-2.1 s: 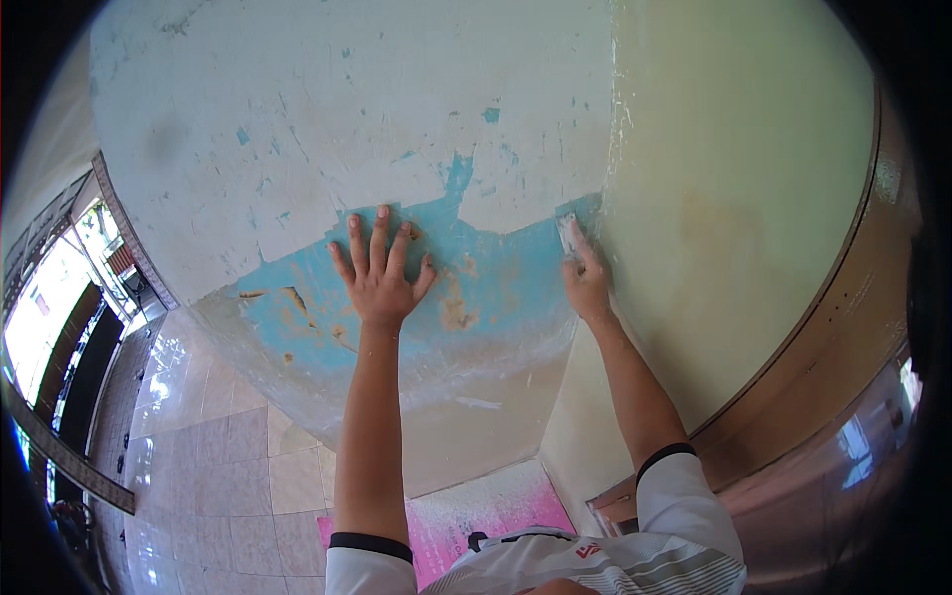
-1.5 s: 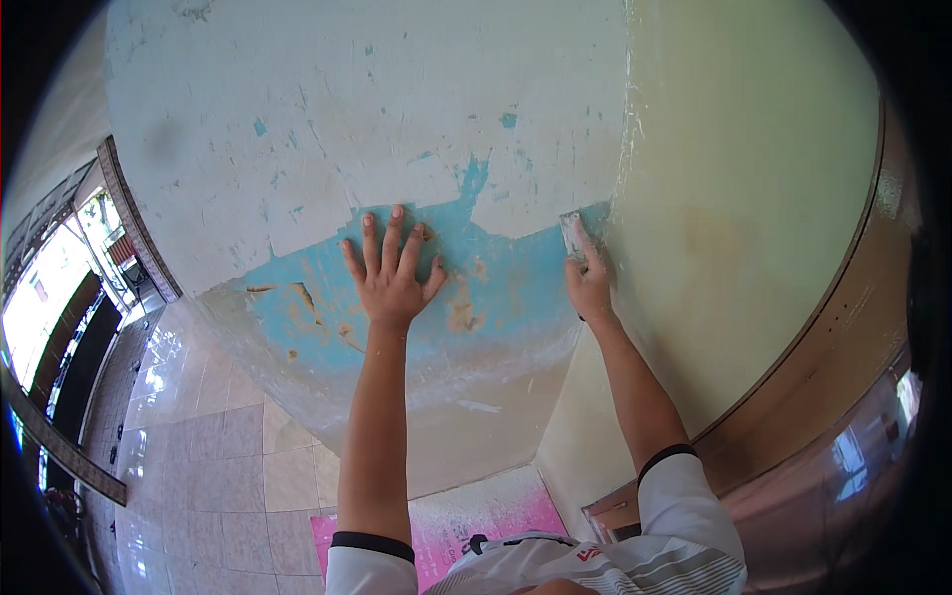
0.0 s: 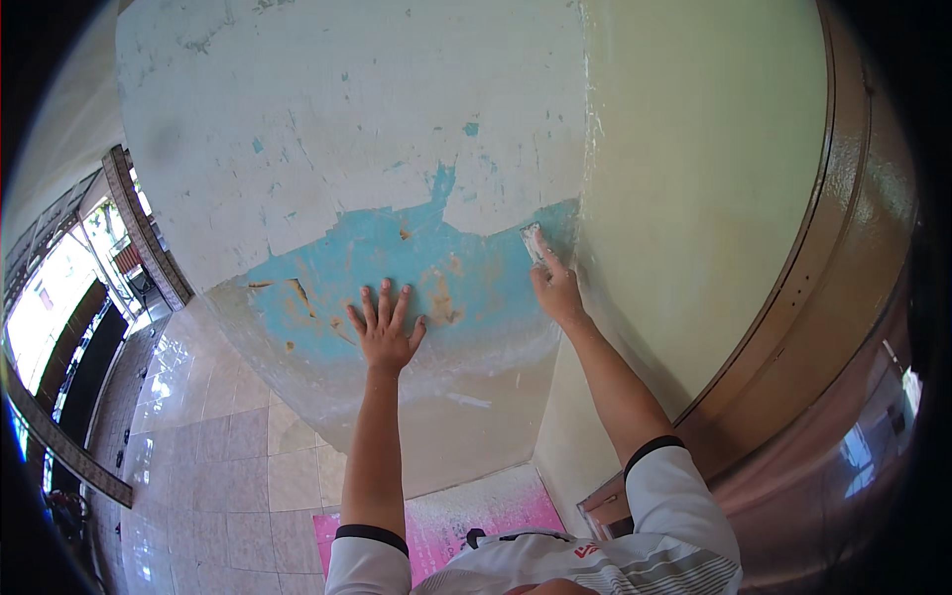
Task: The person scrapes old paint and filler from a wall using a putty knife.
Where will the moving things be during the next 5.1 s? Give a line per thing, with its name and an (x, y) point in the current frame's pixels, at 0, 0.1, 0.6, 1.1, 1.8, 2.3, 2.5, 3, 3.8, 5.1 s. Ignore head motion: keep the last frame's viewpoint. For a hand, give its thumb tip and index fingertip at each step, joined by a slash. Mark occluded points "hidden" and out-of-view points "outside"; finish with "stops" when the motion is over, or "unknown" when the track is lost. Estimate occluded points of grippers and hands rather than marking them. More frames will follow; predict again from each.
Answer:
putty knife with black handle: (537, 257) (536, 256) (533, 256) (524, 255) (523, 259) (512, 257) (511, 261) (506, 265) (500, 267) (484, 271)
left hand: (421, 318)/(407, 287) (420, 318)/(405, 286) (423, 323)/(402, 288) (422, 323)/(400, 288) (402, 338)/(352, 272) stops
right hand: (535, 269)/(538, 231) (534, 268)/(536, 230) (530, 266)/(532, 227) (523, 267)/(523, 233) (520, 266)/(516, 250) (509, 269)/(509, 255) (508, 275)/(506, 257) (503, 276)/(507, 238) (498, 277)/(502, 239) (478, 276)/(488, 238)

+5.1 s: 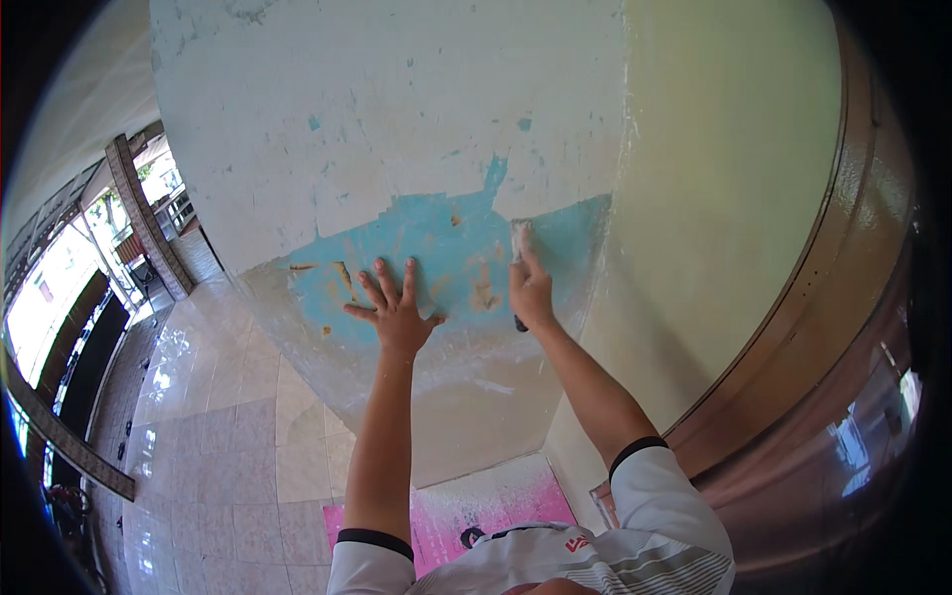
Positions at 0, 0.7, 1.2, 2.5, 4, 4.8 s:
putty knife with black handle: (521, 260) (489, 282) (426, 295) (438, 242) (450, 238) (456, 240)
left hand: (442, 318)/(407, 259) (455, 301)/(410, 259) (435, 297)/(414, 275) (446, 275)/(442, 239) (463, 274)/(454, 239) (469, 267)/(463, 233)
right hand: (516, 264)/(525, 228) (478, 277)/(493, 249) (441, 267)/(441, 250) (469, 114)/(463, 75) (477, 106)/(473, 62) (477, 107)/(475, 63)

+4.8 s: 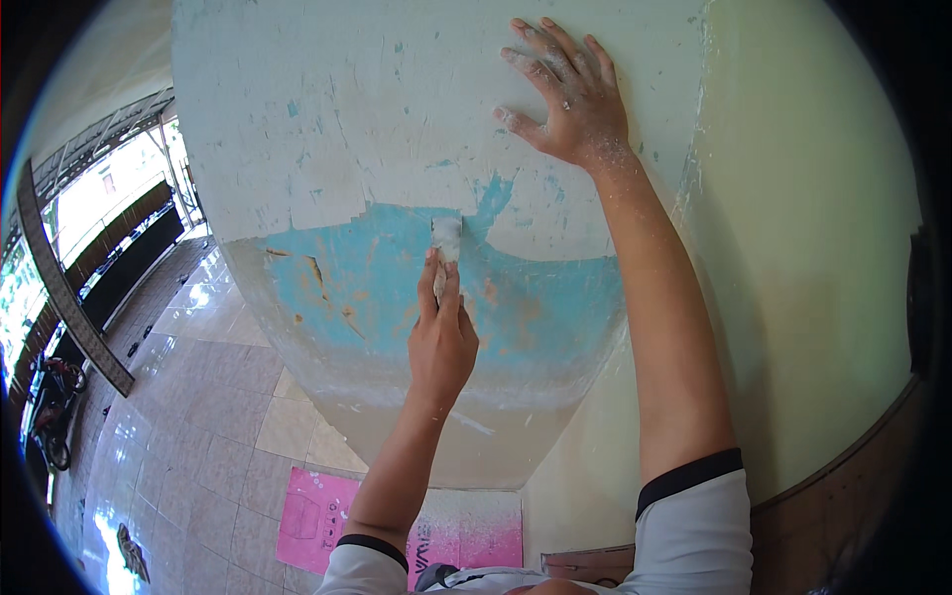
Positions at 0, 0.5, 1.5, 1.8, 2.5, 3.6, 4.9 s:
putty knife with black handle: (445, 263) (456, 261) (369, 273) (322, 289) (313, 273) (316, 261) (325, 258)
left hand: (454, 298)/(453, 258) (464, 303)/(461, 263) (376, 306)/(372, 270) (329, 319)/(323, 285) (315, 303)/(314, 270) (314, 294)/(318, 261) (331, 294)/(327, 259)
right hand: (499, 109)/(502, 53) (502, 107)/(507, 53) (509, 103)/(515, 52) (517, 103)/(522, 57) (425, 65)/(424, 15) (430, 68)/(468, 21) (433, 68)/(453, 21)

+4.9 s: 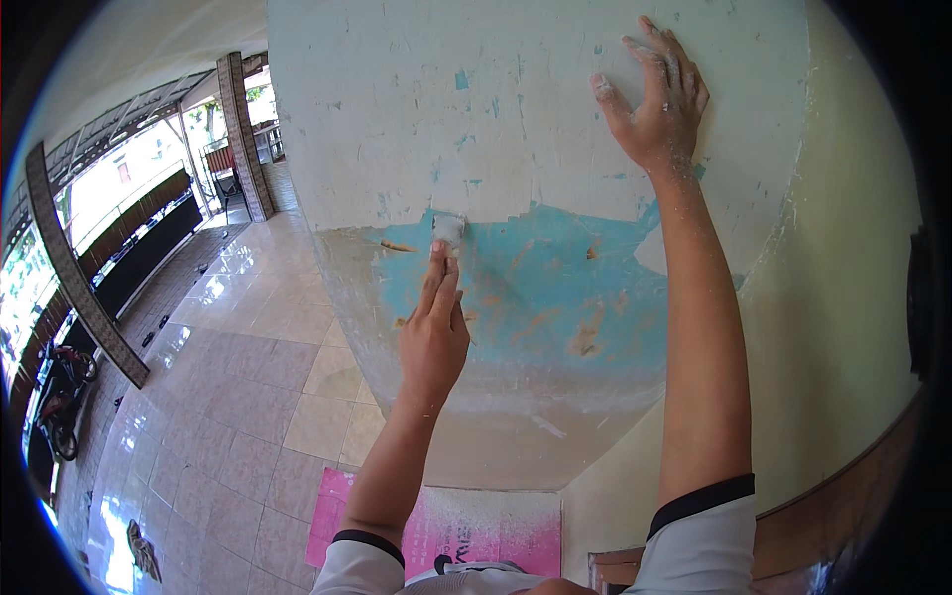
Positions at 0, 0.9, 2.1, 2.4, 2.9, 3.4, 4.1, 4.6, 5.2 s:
putty knife with black handle: (446, 257) (455, 262) (459, 262) (461, 263) (475, 272) (474, 262) (478, 261) (487, 267) (499, 261)
left hand: (449, 297)/(452, 259) (465, 300)/(463, 264) (468, 300)/(468, 260) (471, 298)/(470, 259) (483, 301)/(482, 263) (484, 296)/(481, 255) (489, 298)/(488, 258) (496, 301)/(495, 262) (507, 297)/(507, 255)
right hand: (598, 79)/(622, 39) (598, 79)/(623, 40) (598, 88)/(623, 54) (594, 91)/(620, 56) (587, 87)/(610, 48) (592, 92)/(618, 57) (589, 94)/(614, 59) (583, 89)/(606, 53) (585, 90)/(607, 55)

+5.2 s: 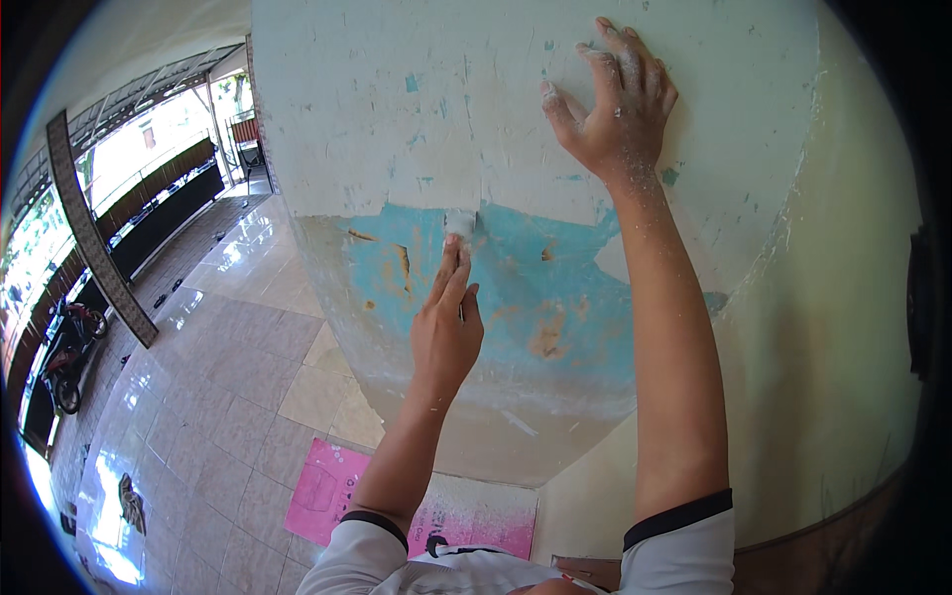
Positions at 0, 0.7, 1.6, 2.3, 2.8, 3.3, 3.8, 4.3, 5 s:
putty knife with black handle: (460, 254) (381, 256) (393, 242) (394, 240) (377, 259) (376, 238) (376, 251) (372, 253) (362, 264)
left hand: (465, 291)/(467, 249) (389, 284)/(389, 253) (398, 279)/(399, 247) (396, 277)/(397, 242) (384, 287)/(382, 256) (382, 270)/(385, 239) (382, 280)/(385, 249) (378, 282)/(380, 249) (372, 289)/(373, 261)
right hand: (552, 86)/(577, 48) (562, 84)/(590, 49) (561, 90)/(597, 52) stops

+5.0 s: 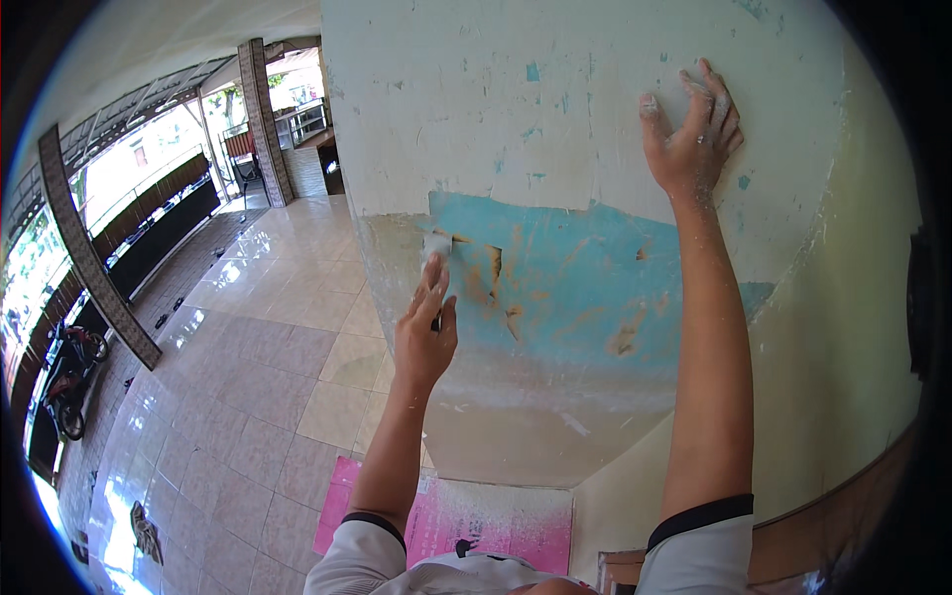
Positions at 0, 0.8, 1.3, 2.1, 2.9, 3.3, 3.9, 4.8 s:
putty knife with black handle: (436, 269) (429, 251) (423, 256) (422, 254) (416, 254) (413, 232) (414, 250) (410, 238)
left hand: (446, 296)/(450, 265) (438, 278)/(443, 242) (431, 287)/(437, 254) (427, 284)/(432, 251) (422, 284)/(426, 251) (420, 270)/(424, 237) (421, 278)/(425, 244) (418, 268)/(420, 233)

